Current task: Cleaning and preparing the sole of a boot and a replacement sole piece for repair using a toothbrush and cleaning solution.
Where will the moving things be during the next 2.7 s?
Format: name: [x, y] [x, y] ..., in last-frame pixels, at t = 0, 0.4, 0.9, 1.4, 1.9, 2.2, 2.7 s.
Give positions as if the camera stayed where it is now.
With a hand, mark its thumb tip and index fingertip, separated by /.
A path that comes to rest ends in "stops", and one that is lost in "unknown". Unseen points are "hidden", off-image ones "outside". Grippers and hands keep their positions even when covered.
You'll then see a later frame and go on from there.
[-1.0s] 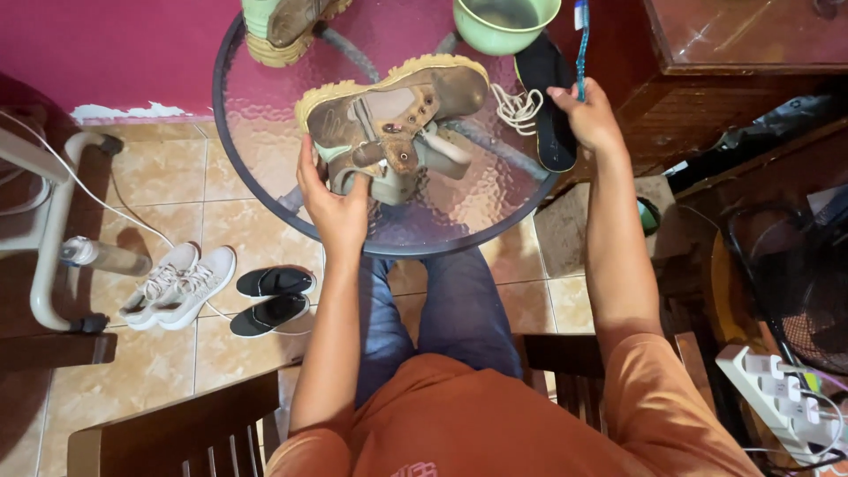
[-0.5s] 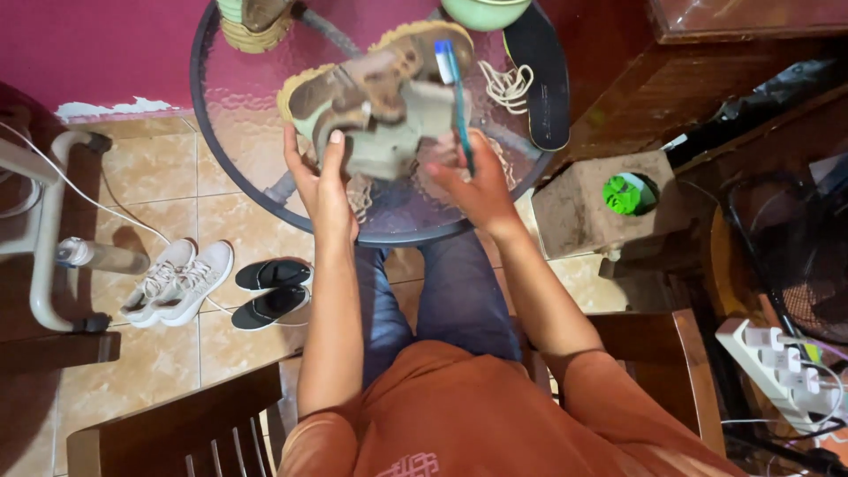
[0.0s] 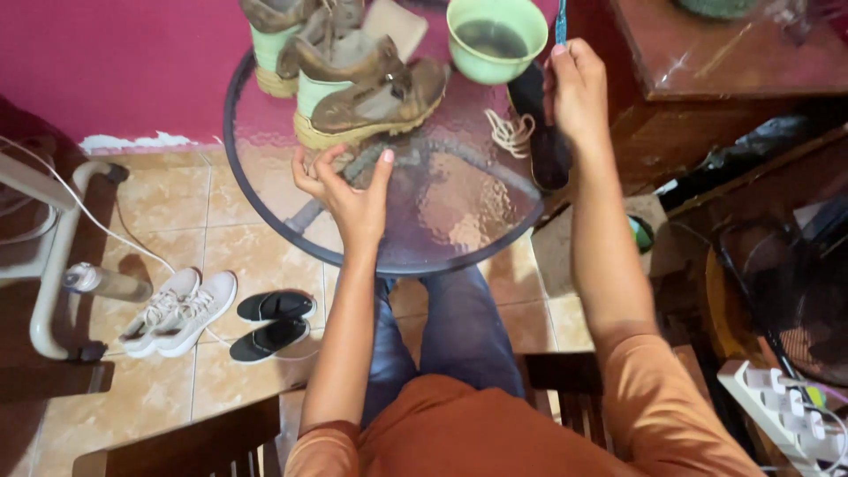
brown and green unlaced boot: [366, 97] [361, 98] [371, 108] [377, 137] [386, 137] [390, 146] [382, 141]
blue toothbrush: [560, 27] [521, 56] [528, 63] [502, 158] [414, 174] hidden hidden
left hand: [385, 154]/[342, 149] [304, 52]/[281, 68] [388, 153]/[328, 119] [401, 194]/[333, 139] [404, 195]/[334, 138] [413, 199]/[346, 139] [411, 189]/[335, 141]
right hand: [556, 47]/[550, 69] [541, 54]/[532, 53] [548, 66]/[546, 67] [540, 170]/[532, 160] [432, 180]/[433, 187] [448, 169]/[454, 166] [442, 159]/[441, 152]

